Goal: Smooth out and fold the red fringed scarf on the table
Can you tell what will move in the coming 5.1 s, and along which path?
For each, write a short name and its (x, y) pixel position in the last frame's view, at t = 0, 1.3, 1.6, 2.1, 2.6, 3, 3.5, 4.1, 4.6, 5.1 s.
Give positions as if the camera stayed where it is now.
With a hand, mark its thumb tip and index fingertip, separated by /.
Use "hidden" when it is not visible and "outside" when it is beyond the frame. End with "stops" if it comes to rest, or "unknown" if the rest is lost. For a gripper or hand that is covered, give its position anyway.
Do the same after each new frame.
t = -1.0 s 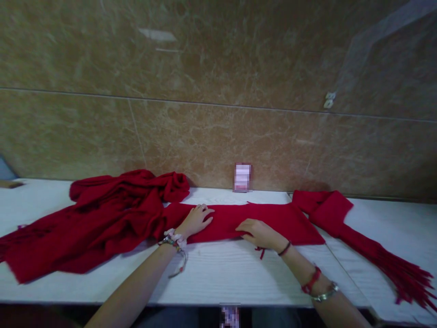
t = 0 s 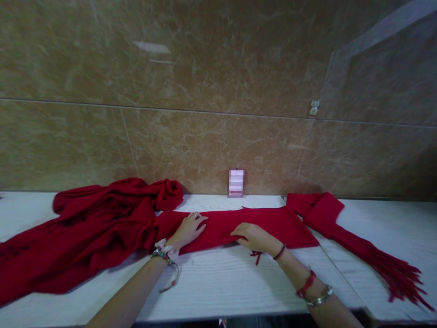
left hand: (204, 225)/(208, 219) (205, 225)/(208, 219) (205, 225)/(208, 219) (205, 225)/(208, 219) (210, 233)/(212, 219) (214, 242)/(216, 223) (212, 242)/(215, 225) (206, 234)/(207, 222) stops
right hand: (237, 240)/(229, 237) (238, 240)/(230, 237) (238, 240)/(230, 238) (238, 239)/(230, 237) (240, 253)/(229, 238) (232, 238)/(230, 221) (250, 229)/(249, 216) (260, 223)/(260, 214) stops

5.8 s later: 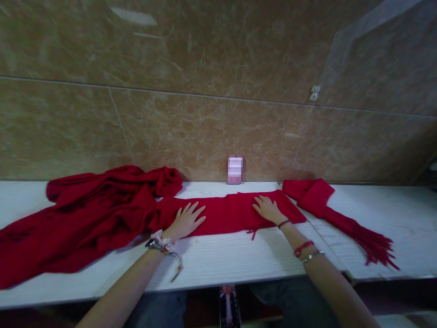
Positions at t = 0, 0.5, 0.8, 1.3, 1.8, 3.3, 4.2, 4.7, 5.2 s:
red fringed scarf: (217, 215) (217, 215) (218, 216) (217, 214) (217, 214) (215, 215) (181, 222) (180, 226) (179, 228)
right hand: (254, 206)/(254, 199) (254, 205)/(254, 198) (255, 206)/(254, 199) (256, 206)/(256, 199) (256, 206)/(255, 199) (256, 205)/(255, 196) (192, 230)/(189, 218) (198, 233)/(194, 220) (192, 225)/(192, 213)

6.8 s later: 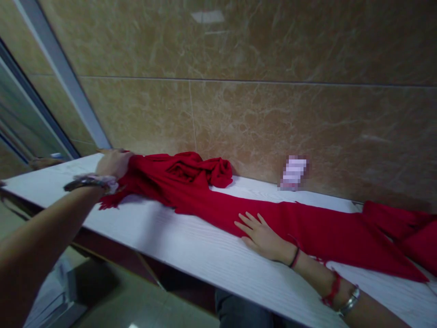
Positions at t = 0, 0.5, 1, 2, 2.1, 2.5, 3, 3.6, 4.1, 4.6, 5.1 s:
red fringed scarf: (222, 211) (225, 215) (226, 222) (244, 221) (245, 221) (245, 220) (244, 220) (260, 221) (251, 220) (249, 220) (244, 213)
left hand: (133, 166)/(140, 163) (176, 199)/(179, 194) unknown
right hand: (242, 240)/(235, 224) (245, 243)/(237, 224) (250, 245)/(238, 233) (265, 205)/(262, 200) (265, 203)/(263, 200) (266, 201)/(261, 196) (258, 226)/(251, 212) (271, 226)/(271, 208) unknown

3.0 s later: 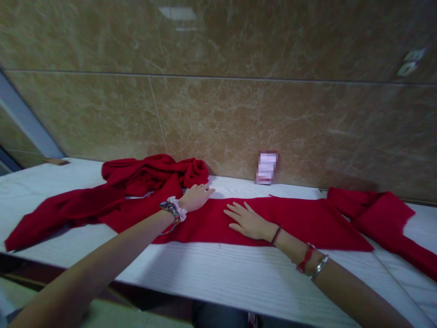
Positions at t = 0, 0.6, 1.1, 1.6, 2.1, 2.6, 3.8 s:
red fringed scarf: (218, 221) (234, 220) (227, 221) (225, 220) (218, 214) (227, 212) (290, 224)
left hand: (212, 198)/(214, 194) (220, 216)/(228, 206) (202, 203)/(202, 200) (208, 200)/(204, 201) (203, 200)/(204, 200) (205, 197)/(205, 198) (325, 193)/(331, 193)
right hand: (231, 226)/(225, 212) (244, 224)/(245, 206) unknown

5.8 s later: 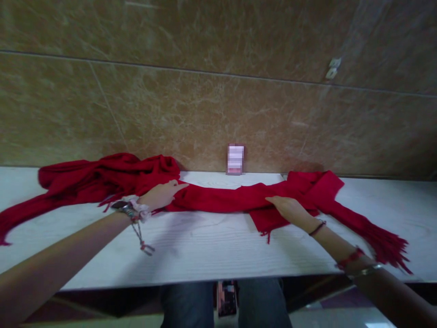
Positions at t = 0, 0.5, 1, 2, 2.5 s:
red fringed scarf: (229, 200) (224, 207) stops
left hand: (179, 196)/(187, 183) (181, 179)/(186, 171) (189, 222)/(203, 221) (216, 189)/(214, 188) (203, 194)/(204, 189)
right hand: (278, 203)/(266, 198) (275, 202)/(268, 200) (261, 183)/(258, 182) (261, 184)/(258, 184) (258, 207)/(251, 197)

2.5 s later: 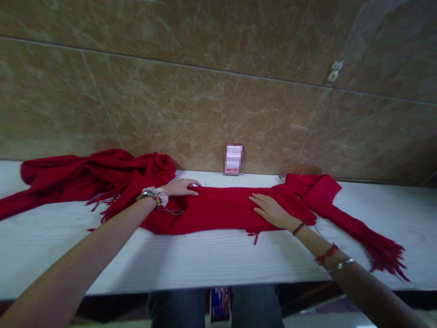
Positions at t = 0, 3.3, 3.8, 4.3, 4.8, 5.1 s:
red fringed scarf: (222, 210) (200, 214) stops
left hand: (199, 194)/(200, 189) (119, 191)/(119, 189) (111, 190)/(114, 194) (126, 187)/(124, 175) (123, 181)/(129, 176) (131, 191)/(137, 189)
right hand: (255, 209)/(248, 199) (202, 190)/(203, 193) (200, 194)/(199, 190) (195, 193)/(195, 190) (192, 188)/(192, 187) (193, 193)/(191, 193)

